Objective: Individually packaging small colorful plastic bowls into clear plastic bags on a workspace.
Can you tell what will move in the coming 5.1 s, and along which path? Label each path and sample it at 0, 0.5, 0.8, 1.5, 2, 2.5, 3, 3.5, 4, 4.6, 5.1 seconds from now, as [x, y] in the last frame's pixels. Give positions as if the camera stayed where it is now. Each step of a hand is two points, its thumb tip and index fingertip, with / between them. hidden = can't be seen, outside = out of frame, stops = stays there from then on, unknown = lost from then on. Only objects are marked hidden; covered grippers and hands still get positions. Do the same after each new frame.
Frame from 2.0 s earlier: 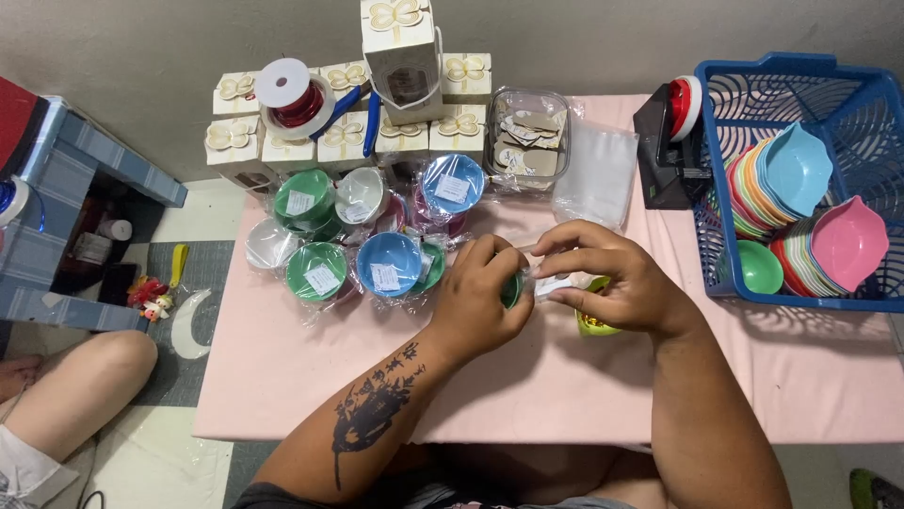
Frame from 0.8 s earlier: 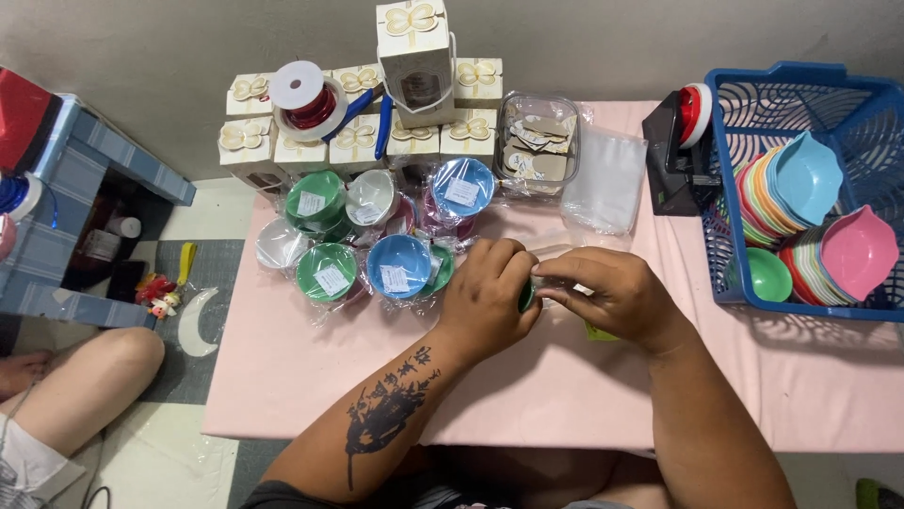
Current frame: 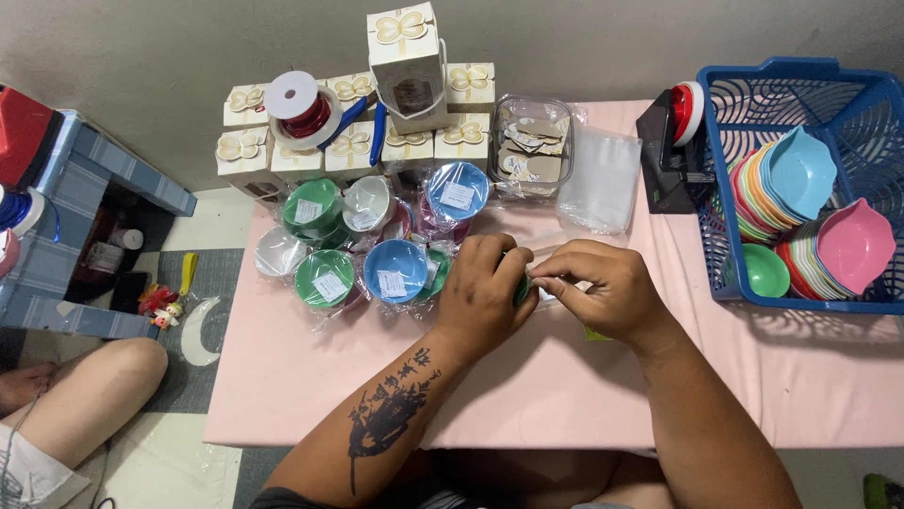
green bowl in clear plastic bag: [521, 288] [530, 274] [525, 266] [529, 271] [535, 281] [522, 285] [519, 276] [521, 278] [517, 272] [525, 271] [525, 250]
left hand: [531, 279]/[526, 261] [545, 282]/[538, 235] [539, 278]/[540, 250] [522, 279]/[529, 247] [527, 272]/[539, 249] [530, 270]/[534, 259] [538, 276]/[532, 250] [542, 283]/[539, 248] [536, 284]/[535, 274] [545, 280]/[536, 252] [540, 273]/[534, 272]
right hand: [535, 278]/[532, 277] [557, 250]/[547, 249] [560, 249]/[551, 249] [565, 256]/[557, 258] [567, 265]/[561, 273] [557, 269]/[548, 274] [549, 266]/[539, 269] [552, 267]/[546, 270] [548, 266]/[540, 267] [557, 265]/[554, 265] [552, 262]/[546, 267]

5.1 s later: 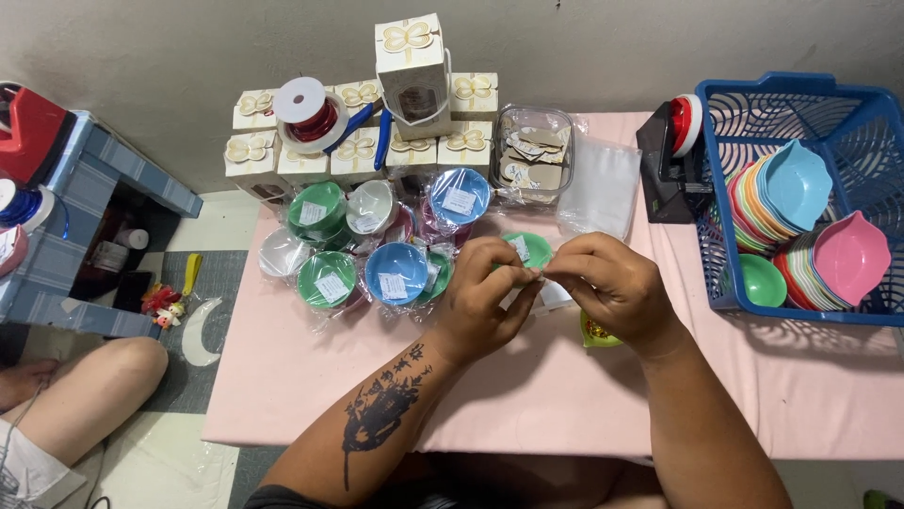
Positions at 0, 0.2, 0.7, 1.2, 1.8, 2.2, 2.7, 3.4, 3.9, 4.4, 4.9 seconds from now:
green bowl in clear plastic bag: [524, 256] [525, 269] [524, 280] [521, 280] [522, 281] [525, 283] [527, 279] [537, 282] [532, 274] [532, 286] [536, 267]
left hand: [538, 279]/[532, 277] [529, 286]/[531, 276] [550, 298]/[544, 247] [550, 292]/[541, 250] [546, 290]/[543, 256] [552, 297]/[544, 257] [552, 299]/[520, 233] [524, 284]/[538, 245] [548, 293]/[553, 264] [549, 293]/[545, 262] [547, 304]/[550, 272]
right hand: [550, 268]/[544, 272] [557, 274]/[549, 280] [562, 278]/[557, 278] [552, 271]/[546, 269] [555, 264]/[552, 264] [557, 259]/[560, 280] [562, 261]/[563, 283] [569, 266]/[558, 271] [565, 258]/[553, 265] [557, 272]/[553, 275] [568, 255]/[561, 255]

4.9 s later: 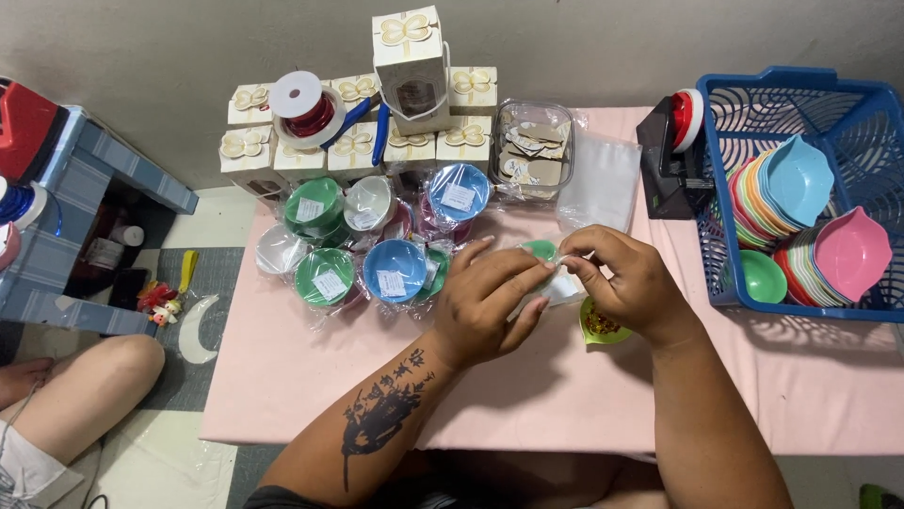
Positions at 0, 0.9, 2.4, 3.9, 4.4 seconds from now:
green bowl in clear plastic bag: [535, 264] [524, 328] [526, 331] [534, 331] [525, 321]
left hand: [546, 302]/[550, 270] [552, 313]/[552, 292] [549, 303]/[539, 304] [557, 309]/[553, 312] [545, 293]/[540, 298]
right hand: [568, 252]/[560, 253] [550, 291]/[544, 294] [549, 291]/[544, 295] [567, 290]/[598, 312] [611, 294]/[599, 291]

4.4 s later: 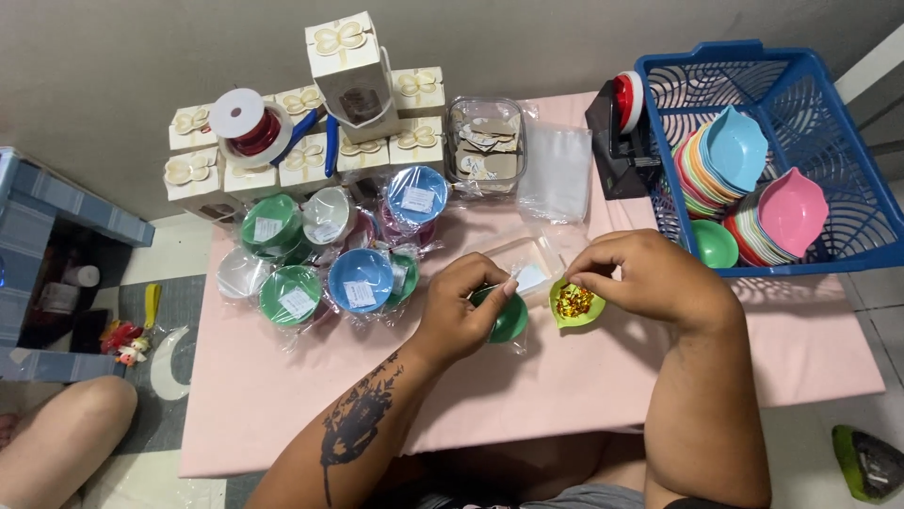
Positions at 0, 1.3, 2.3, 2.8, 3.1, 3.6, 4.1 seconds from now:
left hand: [514, 285]/[510, 290] [515, 285]/[513, 289] [504, 267]/[507, 264] [505, 273]/[508, 273] [508, 277]/[511, 275] stops
right hand: [578, 277]/[567, 276] [574, 292]/[579, 292] [510, 267]/[501, 266] [521, 270]/[519, 234] [520, 280]/[509, 253] [523, 279]/[516, 255] [520, 279]/[516, 266]

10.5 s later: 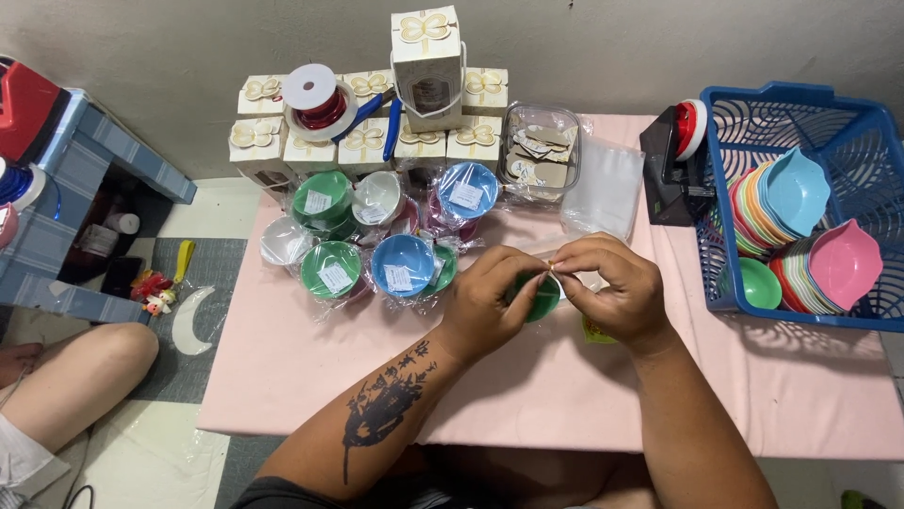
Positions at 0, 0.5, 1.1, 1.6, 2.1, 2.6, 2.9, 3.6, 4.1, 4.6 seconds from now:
green bowl in clear plastic bag: [533, 294] [532, 304] [534, 301] [532, 302] [545, 284] [544, 278] [521, 308] [274, 313] [285, 303] [285, 303]
gold twist tie: [549, 267] [545, 269] [553, 269] [548, 270] [577, 259] [575, 259] [556, 289] hidden hidden hidden
left hand: [544, 275]/[549, 265] [541, 273]/[547, 266] [544, 274]/[548, 266] [541, 275]/[543, 268] [552, 292]/[546, 255] [561, 302]/[560, 254] [536, 336]/[526, 301] [309, 315]/[278, 301] [304, 330]/[291, 304] [581, 329]/[586, 315]
right hand: [555, 268]/[556, 269] [555, 270]/[555, 273] [562, 268]/[564, 260] [549, 275]/[552, 255] [577, 255]/[580, 261] [577, 254]/[580, 260] [600, 260]/[574, 239] [575, 266]/[567, 248] [606, 235]/[594, 220] [607, 254]/[589, 238]

